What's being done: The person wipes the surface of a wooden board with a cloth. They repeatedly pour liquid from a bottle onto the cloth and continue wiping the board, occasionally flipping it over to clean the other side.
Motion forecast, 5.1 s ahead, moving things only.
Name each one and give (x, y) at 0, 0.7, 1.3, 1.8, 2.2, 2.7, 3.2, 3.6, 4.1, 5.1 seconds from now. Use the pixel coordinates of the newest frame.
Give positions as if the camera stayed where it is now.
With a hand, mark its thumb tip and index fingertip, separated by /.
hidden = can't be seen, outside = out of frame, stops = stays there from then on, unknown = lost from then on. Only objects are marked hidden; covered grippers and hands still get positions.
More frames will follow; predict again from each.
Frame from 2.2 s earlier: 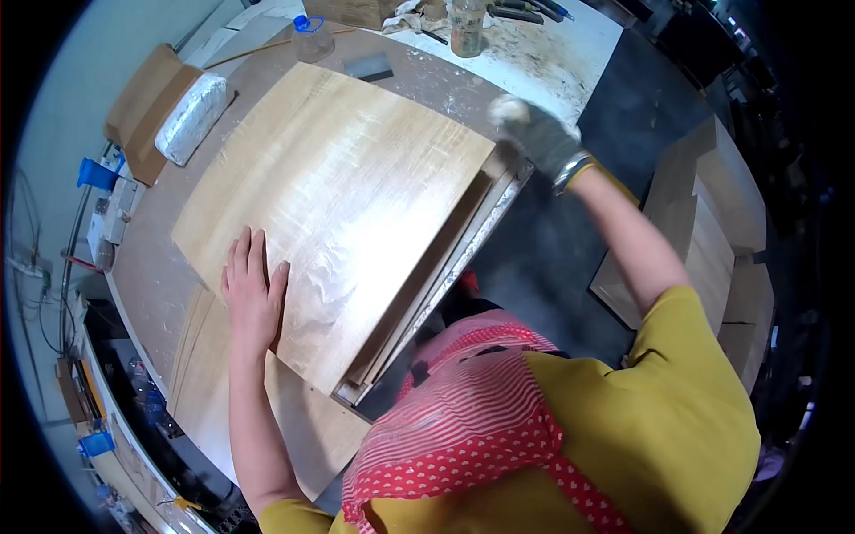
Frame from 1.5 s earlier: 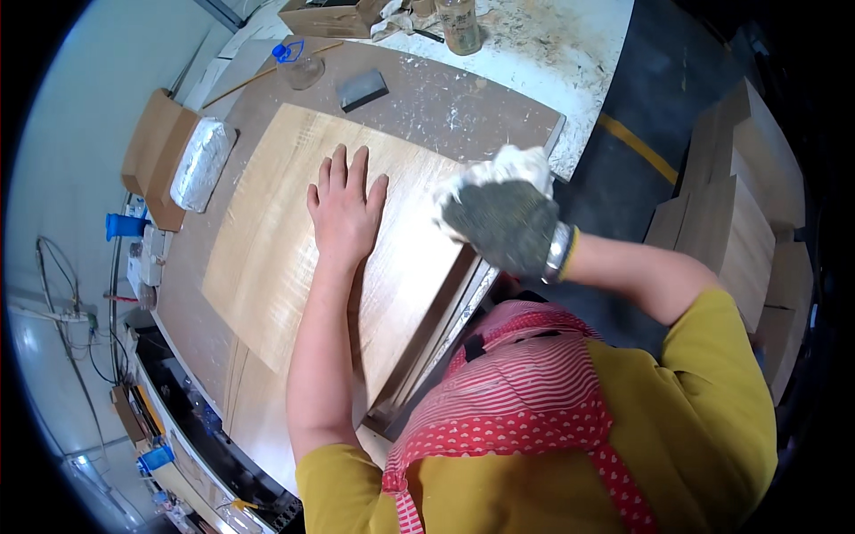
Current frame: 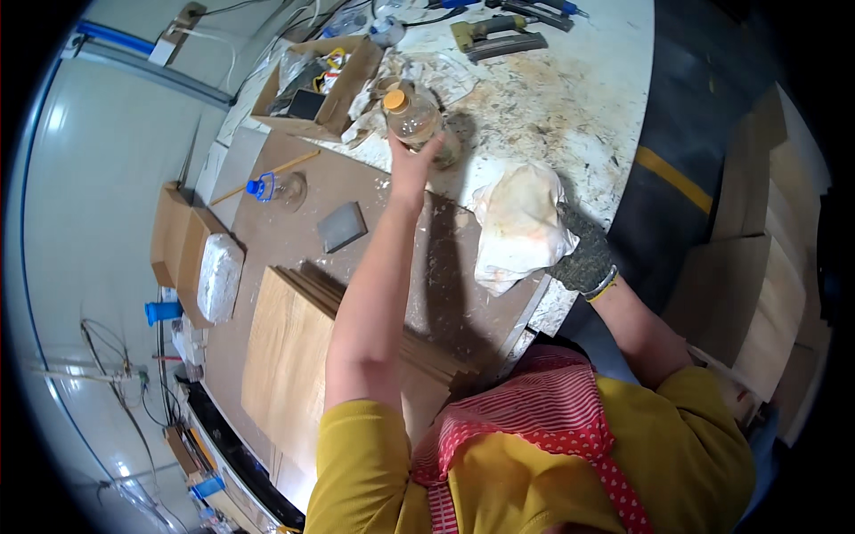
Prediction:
stained white cloth: (518, 227) (511, 227) (521, 228) (523, 223) (545, 203) (556, 260) (424, 407) (434, 384) (514, 344) (390, 331)
plastic bottle with orange cap: (418, 124) (420, 226) (416, 234) (454, 235) (431, 138) (448, 157) (419, 193) stops
left hand: (444, 137)/(408, 115) (431, 243)/(441, 192) (426, 248)/(440, 202) (460, 254)/(463, 203) (446, 150)/(406, 123) (445, 143)/(397, 119) (333, 375)/(312, 347) (338, 372)/(319, 347) (336, 375)/(319, 350) (330, 387)/(315, 361)
right hand: (546, 230)/(536, 193) (541, 214)/(518, 190) (548, 213)/(529, 180) (544, 217)/(531, 188) (553, 222)/(554, 181) (574, 286)/(576, 241) (448, 417)/(428, 397) (422, 409)/(423, 381) (500, 338)/(504, 309) (423, 362)/(397, 350)

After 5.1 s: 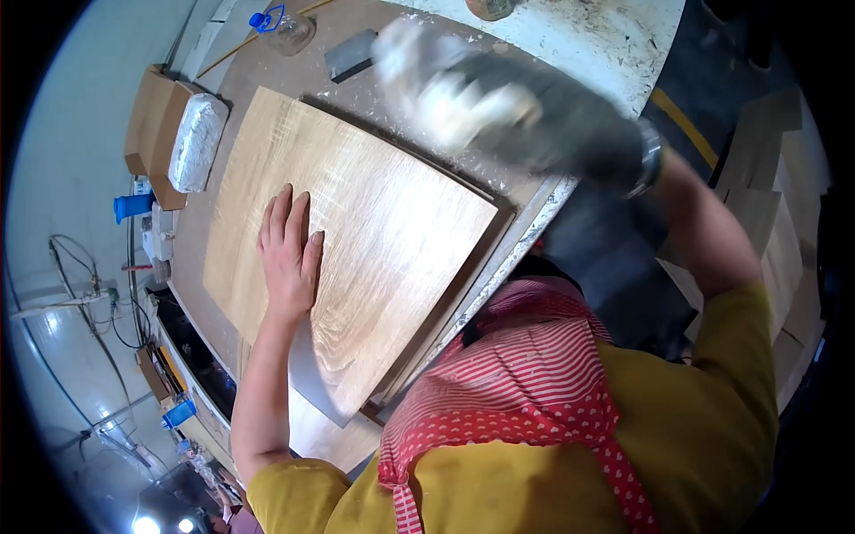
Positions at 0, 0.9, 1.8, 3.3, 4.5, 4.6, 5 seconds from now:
stained white cloth: (441, 91) (375, 134) (368, 168) (399, 166) (409, 134) (471, 96) (354, 125)
left hand: (319, 234)/(303, 197) (330, 219)/(316, 186) (327, 223)/(317, 191) (377, 245)/(354, 206) (362, 240)/(342, 208) (361, 243)/(340, 210) (384, 228)/(341, 191)
right hand: (479, 144)/(447, 120) (404, 179)/(402, 175) (401, 203)/(395, 192) (444, 219)/(426, 197) (449, 190)/(444, 167) (468, 100)/(459, 74) (387, 169)/(376, 147)

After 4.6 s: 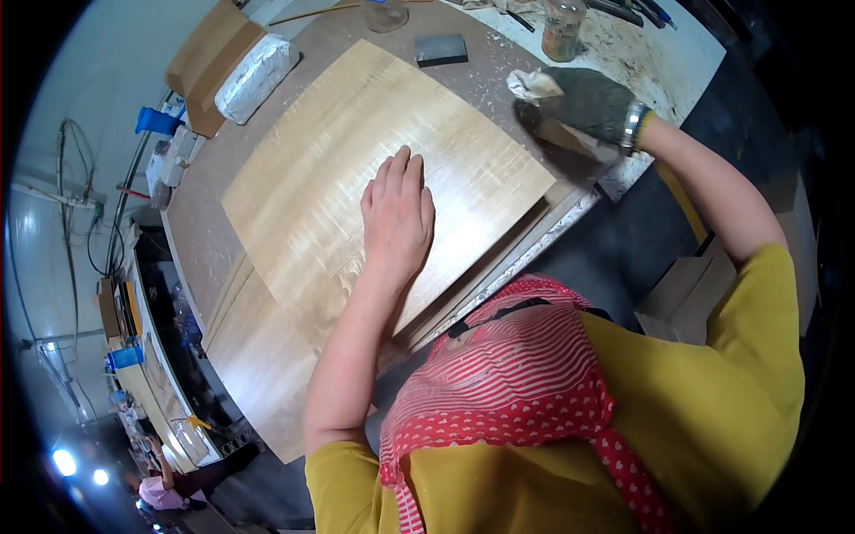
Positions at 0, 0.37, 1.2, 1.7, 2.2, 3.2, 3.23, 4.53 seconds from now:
stained white cloth: (545, 104) (445, 98) (304, 102) (314, 90) (240, 214) (350, 375) (346, 378) (344, 111)
light wooden board: (378, 191) (378, 191) (378, 191) (378, 191) (378, 191) (378, 191) (378, 191) (392, 205)
left hand: (424, 192)/(414, 159) (444, 187)/(415, 147) (457, 191)/(431, 151) (463, 184)/(442, 154) (456, 167)/(440, 136) (507, 294)/(513, 271) (486, 307)/(492, 285) (296, 103)/(289, 118)
right hand: (544, 105)/(539, 87) (464, 139)/(456, 121) (276, 164)/(267, 152) (266, 138)/(261, 130) (251, 261)/(250, 262) (358, 372)/(353, 368) (348, 354)/(345, 349) (337, 188)/(346, 169)

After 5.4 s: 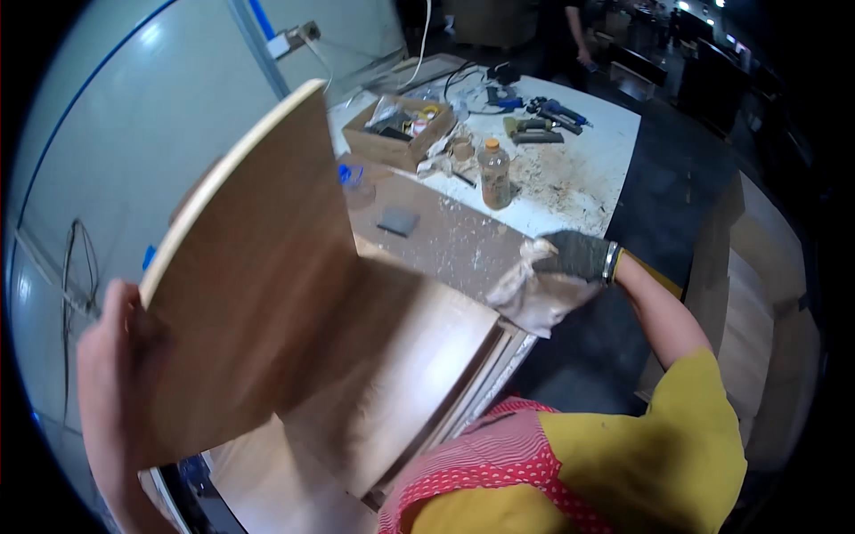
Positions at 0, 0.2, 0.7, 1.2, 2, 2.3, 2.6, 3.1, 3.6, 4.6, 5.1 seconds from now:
stained white cloth: (534, 287) (519, 276) (447, 214) (416, 364) (346, 406) (451, 358) (383, 433) (404, 402) (521, 246) (354, 251) (275, 321)
light wooden board: (247, 287) (389, 353) (384, 364) stops
left hand: (150, 338)/(139, 320) (340, 478)/(340, 424) (393, 414)/(373, 383) (335, 378)/(313, 358) (298, 369)/(282, 351) (296, 371)/(281, 352) (298, 369)/(282, 350) (298, 369)/(282, 351) (305, 360)/(287, 341) (333, 314)/(311, 297) (391, 346)/(376, 319)
right hand: (536, 272)/(531, 255) (499, 238)/(497, 232) (471, 254)/(446, 241) (444, 404)/(427, 395) (373, 452)/(366, 446) (477, 411)/(462, 407) (433, 474)/(426, 472) (437, 449)/(428, 444) (493, 277)/(497, 264) (355, 289)/(350, 276) (269, 357)/(267, 346)

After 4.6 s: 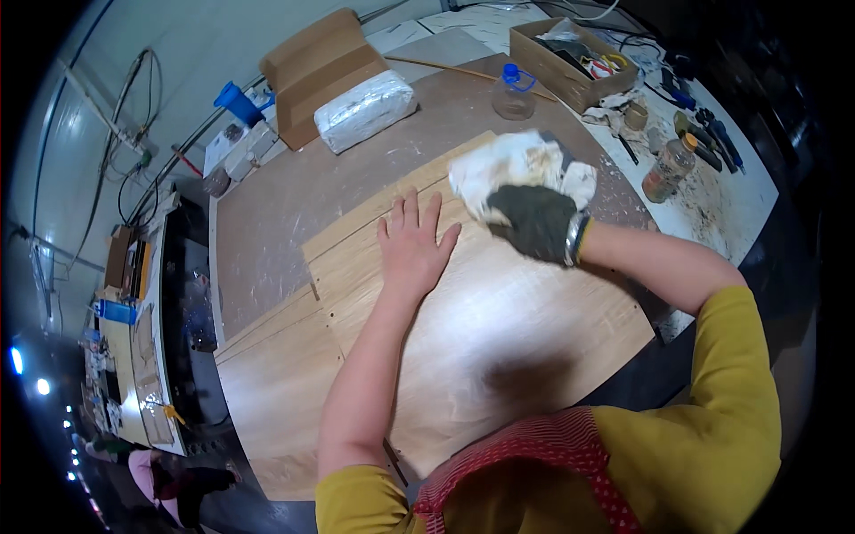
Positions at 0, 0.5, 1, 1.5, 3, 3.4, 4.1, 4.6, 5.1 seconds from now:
stained white cloth: (514, 167) (371, 205) (316, 274) (330, 316) (647, 306) (687, 305) (390, 480) (366, 480) (431, 484)
light wooden board: (468, 294) (468, 294) (468, 294) (468, 294) (476, 263) (510, 277) (297, 441) (294, 418) (308, 399)
left hand: (454, 228)/(433, 195) (514, 302)/(508, 261) (513, 368)/(510, 320) (504, 413)/(509, 395) (352, 374)/(353, 380) (359, 359)/(365, 360) (227, 469)/(240, 473) (228, 436)/(241, 442) (244, 439)/(252, 438)
right hand: (497, 212)/(494, 192) (347, 247)/(347, 230) (326, 316)/(329, 314) (357, 337)/(344, 333) (642, 287)/(633, 271) (676, 257)/(668, 244) (362, 458)/(346, 452) (351, 485)/(349, 462) (419, 485)/(410, 480)

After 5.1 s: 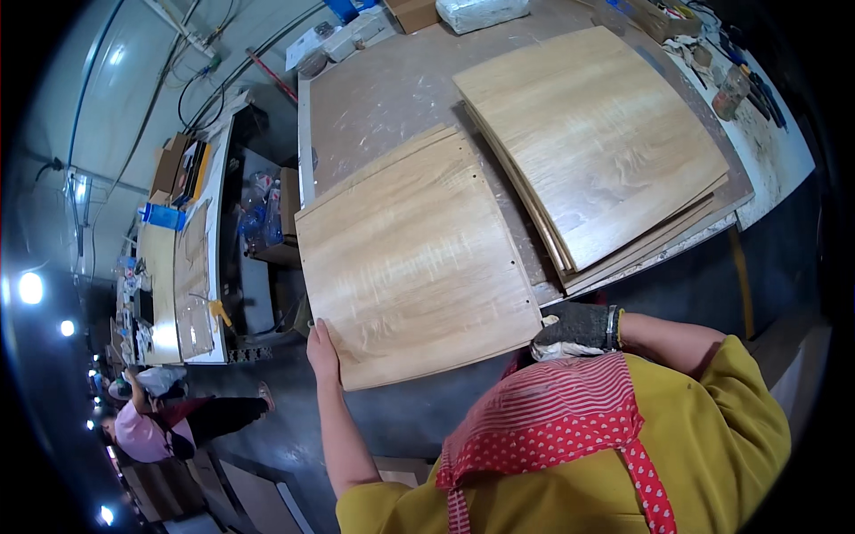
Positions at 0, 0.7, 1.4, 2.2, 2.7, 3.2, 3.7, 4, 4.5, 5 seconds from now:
stained white cloth: (561, 347) (533, 357) (544, 338) (694, 181) (741, 181) (738, 178) (703, 124) (667, 84) (582, 42) (512, 60)
light wooden board: (412, 264) (404, 258) (405, 247) (408, 224) stops
left hand: (319, 321)/(326, 324) (307, 309)/(312, 316) (313, 299)/(297, 295) (565, 125)/(546, 97) (556, 129)/(540, 102) (548, 131)/(538, 104) (640, 109)/(622, 81) (643, 117)/(625, 87) (654, 122)/(634, 92) (660, 137)/(644, 115)
right hand: (548, 348)/(535, 346) (530, 366)/(518, 354) (577, 317)/(558, 298) (705, 167)/(703, 142) (679, 176)/(679, 165) (734, 159)/(732, 141) (689, 154)/(678, 139) (645, 99)/(638, 87) (548, 68)/(536, 58) (500, 116)/(490, 112)

